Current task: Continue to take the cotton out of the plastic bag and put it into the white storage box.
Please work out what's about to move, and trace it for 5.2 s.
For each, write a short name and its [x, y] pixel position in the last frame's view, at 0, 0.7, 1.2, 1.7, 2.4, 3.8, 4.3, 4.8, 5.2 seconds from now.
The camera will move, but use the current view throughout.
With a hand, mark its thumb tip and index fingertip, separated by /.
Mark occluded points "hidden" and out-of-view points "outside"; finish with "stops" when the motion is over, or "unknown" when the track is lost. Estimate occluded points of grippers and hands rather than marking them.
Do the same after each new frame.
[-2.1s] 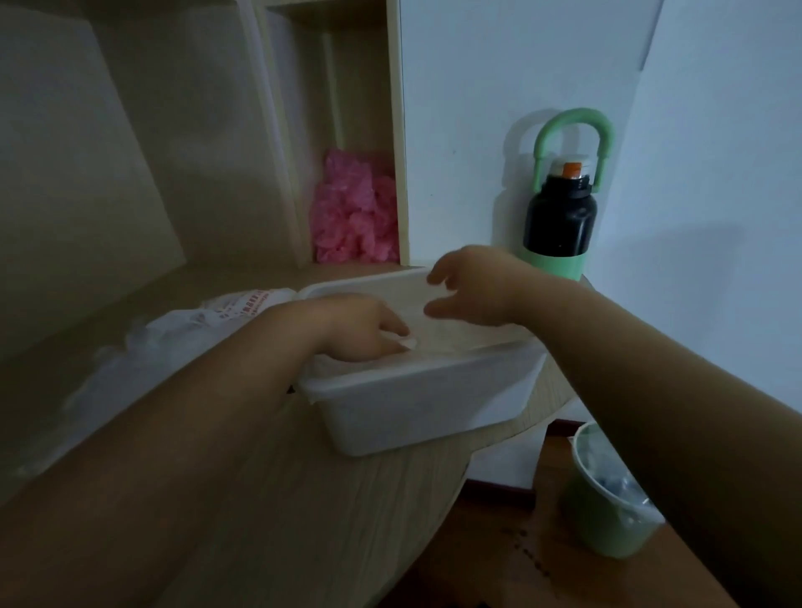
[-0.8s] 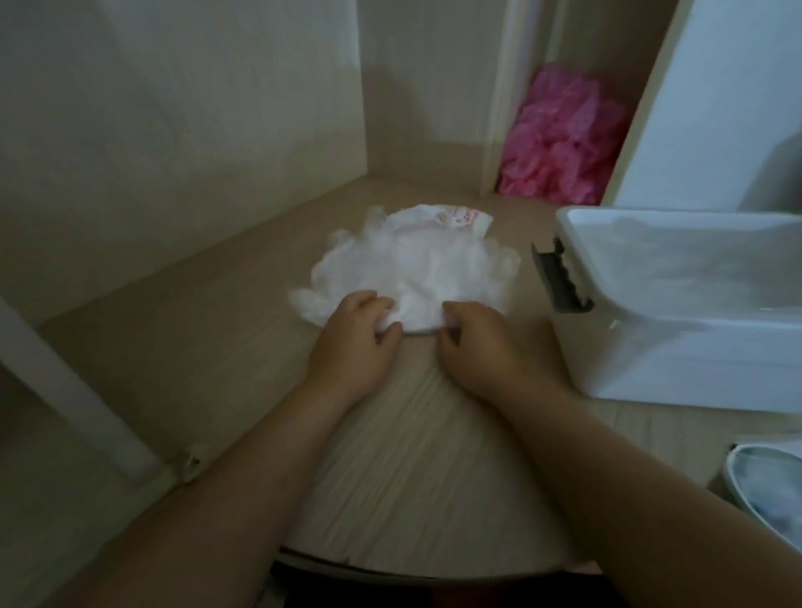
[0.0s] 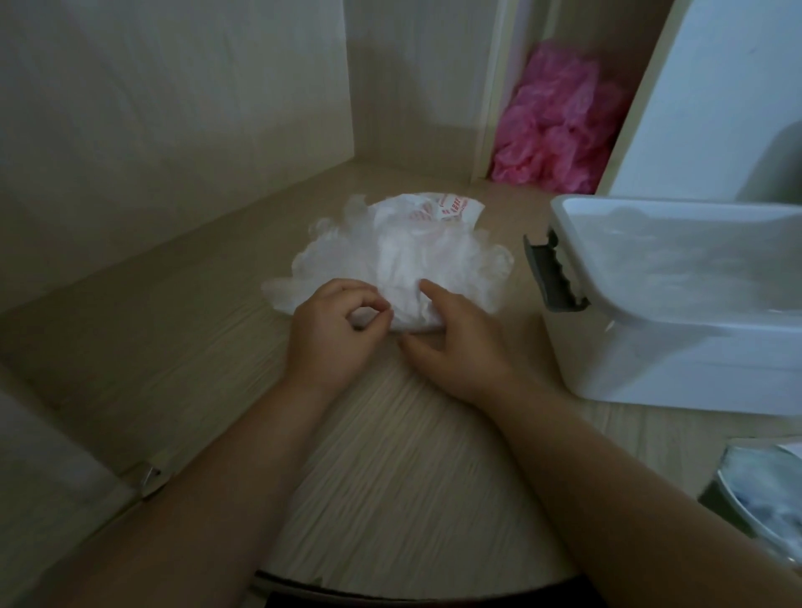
clear plastic glove: [382, 278] [381, 274] [376, 241] [444, 197] [646, 236] hidden hidden hidden hidden
left hand: [382, 312]/[381, 309] [389, 300]/[387, 303] [356, 189]/[363, 218] [463, 156]/[446, 170] [580, 66]/outside [424, 194]/[442, 188] [386, 305]/[368, 295] [382, 298]/[382, 297] [385, 306]/[336, 255]
right hand: [400, 330]/[420, 271] [394, 346]/[386, 298] [389, 309]/[411, 265] [461, 176]/[473, 156] [779, 186]/[794, 167] [515, 183]/[477, 167] [422, 318]/[429, 278] [414, 327]/[450, 257] [407, 320]/[420, 296]

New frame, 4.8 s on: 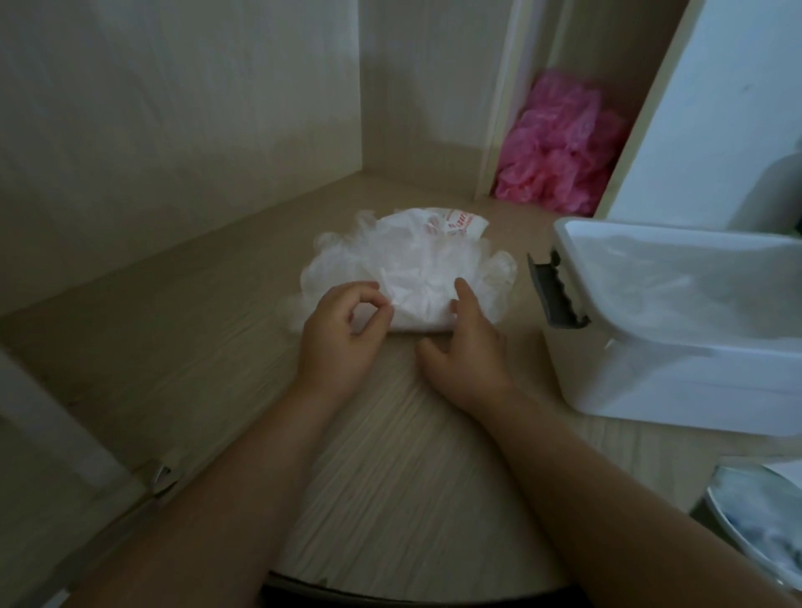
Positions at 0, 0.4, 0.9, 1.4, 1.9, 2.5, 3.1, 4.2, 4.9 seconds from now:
clear plastic glove: [399, 282] [391, 285] [397, 288] [395, 260] [422, 214] [519, 228] [634, 171] [714, 272] [660, 301]
left hand: [389, 308]/[390, 308] [392, 316]/[346, 265] [365, 298]/[361, 301] [383, 293]/[344, 263] [373, 198]/[386, 215] [511, 189]/[510, 214] [577, 160]/[562, 154] [678, 325]/[662, 289] [641, 239]/[646, 217]
right hand: [419, 337]/[456, 272] [413, 331]/[425, 307] [427, 316]/[427, 309] [433, 248]/[434, 266] [461, 162]/[474, 195] [546, 156]/[527, 166] [666, 155]/[659, 155] [738, 272]/[740, 244] [698, 216]/[660, 207]

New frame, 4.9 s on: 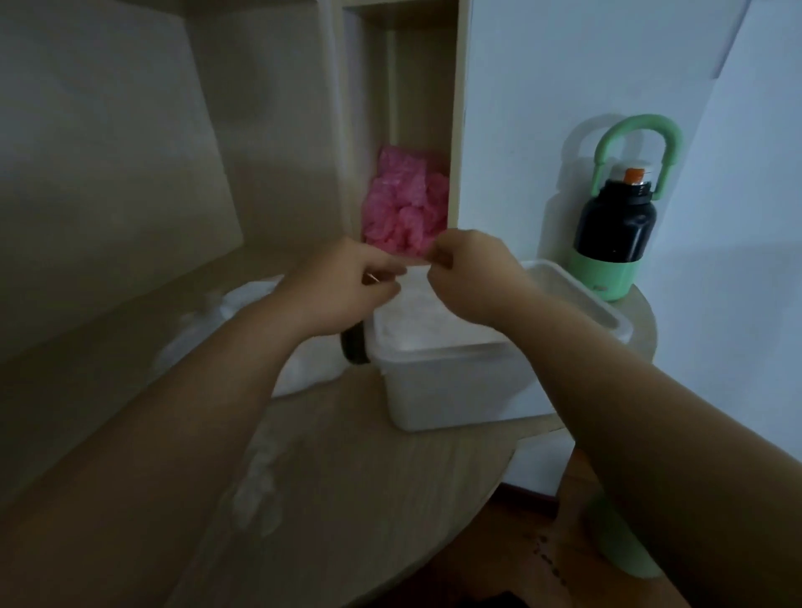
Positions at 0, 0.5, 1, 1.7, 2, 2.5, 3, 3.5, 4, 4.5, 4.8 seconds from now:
clear plastic glove: [266, 476] [261, 467] [219, 382] [253, 311] [310, 278] [401, 282] [448, 300] [479, 324] [461, 324] hidden hidden
left hand: [402, 282]/[411, 264] [273, 462]/[264, 406] [201, 352]/[221, 350] [244, 305]/[236, 306] [294, 282]/[289, 286] [371, 265]/[377, 270] [329, 225]/[316, 214] [462, 352]/[462, 331] [441, 291]/[445, 289] [227, 370]/[231, 343] [252, 385]/[234, 364]
right hand: [437, 260]/[419, 255] [265, 352]/[253, 333] [248, 368]/[293, 321] [273, 279]/[274, 295] [340, 220]/[343, 245] [425, 175]/[410, 239] [511, 265]/[523, 224] [487, 307]/[484, 282] [453, 264]/[449, 256] [248, 341]/[234, 303] [283, 385]/[296, 357]

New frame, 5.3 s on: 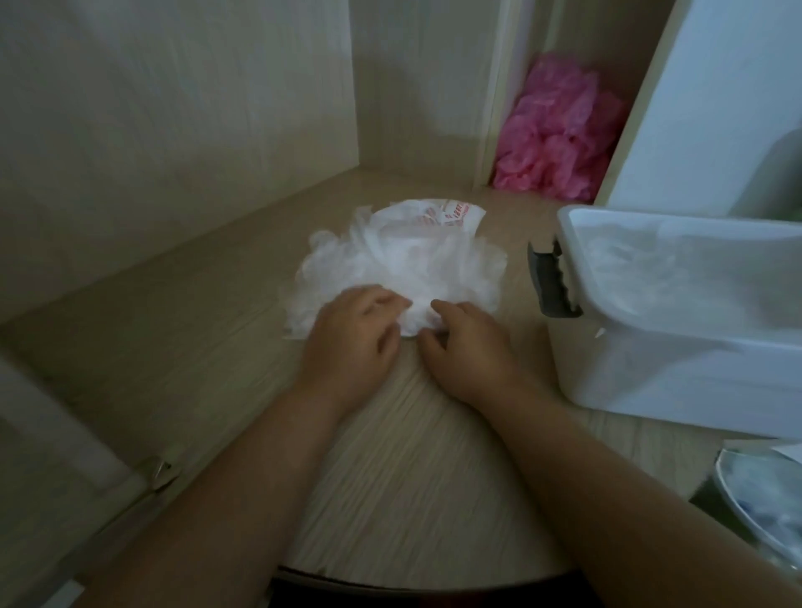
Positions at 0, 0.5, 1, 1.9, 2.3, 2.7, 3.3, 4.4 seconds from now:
clear plastic glove: hidden [391, 281] [392, 278] [396, 216] [459, 200] [495, 194] [668, 255] [676, 281]
left hand: [393, 320]/[397, 294] [383, 321]/[384, 320] [384, 293]/[363, 269] [355, 163]/[385, 174] [434, 163]/[487, 151] [464, 177]/[476, 136] [684, 220]/[683, 189] [670, 208]/[656, 214]
right hand: [424, 324]/[431, 297] [428, 325]/[435, 286] [411, 329]/[448, 272] [415, 197]/[406, 221] [500, 129]/[490, 176] [571, 100]/[543, 149] outside/[794, 209] [675, 224]/[666, 197]

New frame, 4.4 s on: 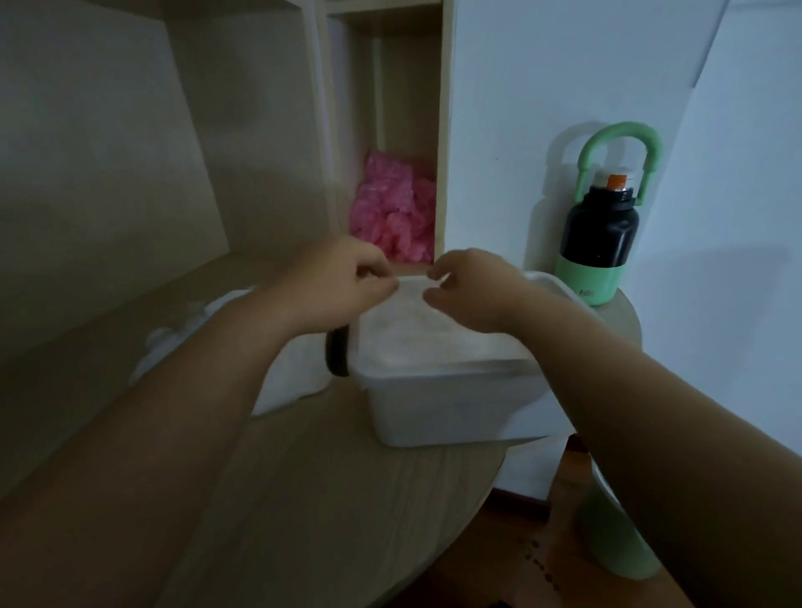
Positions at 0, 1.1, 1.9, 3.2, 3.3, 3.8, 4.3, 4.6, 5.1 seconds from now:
clear plastic glove: hidden hidden [227, 374] [213, 377] [206, 362] [165, 341] [190, 333] [204, 319] [420, 285]
left hand: [405, 280]/[404, 284] [223, 399]/[223, 394] [231, 404]/[211, 359] [207, 371]/[203, 359] [194, 353]/[189, 342] [128, 299]/[96, 280] [127, 328]/[89, 302] [191, 309]/[108, 247] [349, 246]/[336, 195]
right hand: [422, 289]/[425, 267] [264, 392]/[282, 354] [261, 395]/[275, 369] [258, 393]/[277, 365] [244, 391]/[277, 341] [183, 337]/[244, 343] [236, 293]/[238, 300] [255, 264]/[248, 277] [473, 259]/[475, 271]

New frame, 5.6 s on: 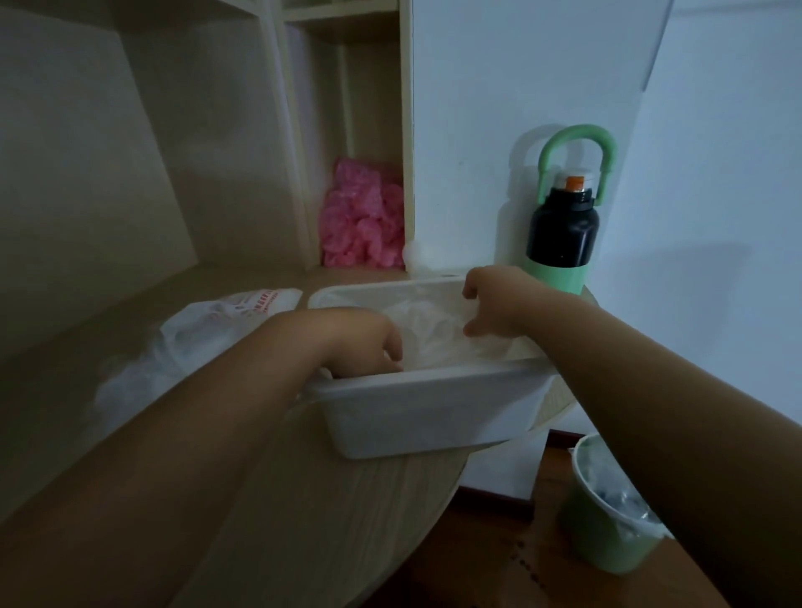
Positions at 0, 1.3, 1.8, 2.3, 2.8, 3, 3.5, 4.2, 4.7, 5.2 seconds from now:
clear plastic glove: hidden hidden hidden [173, 385] [170, 384] [157, 383] [146, 368] [206, 299] [402, 320] [438, 335]
left hand: [404, 369]/[404, 358] [168, 306]/[180, 289] [189, 422]/[172, 420] [155, 404]/[152, 407] [125, 383]/[133, 375] [91, 362]/[123, 353] [106, 337]/[161, 332] [107, 256]/[106, 273] [302, 254]/[299, 224] [410, 363]/[416, 364]
right hand: [463, 327]/[464, 288] [204, 297]/[194, 272] [224, 408]/[246, 369] [203, 416]/[238, 365] [191, 423]/[218, 363] [163, 413]/[196, 363] [136, 342]/[184, 303] [220, 269]/[223, 261] [430, 311]/[433, 275] [449, 286]/[451, 240]

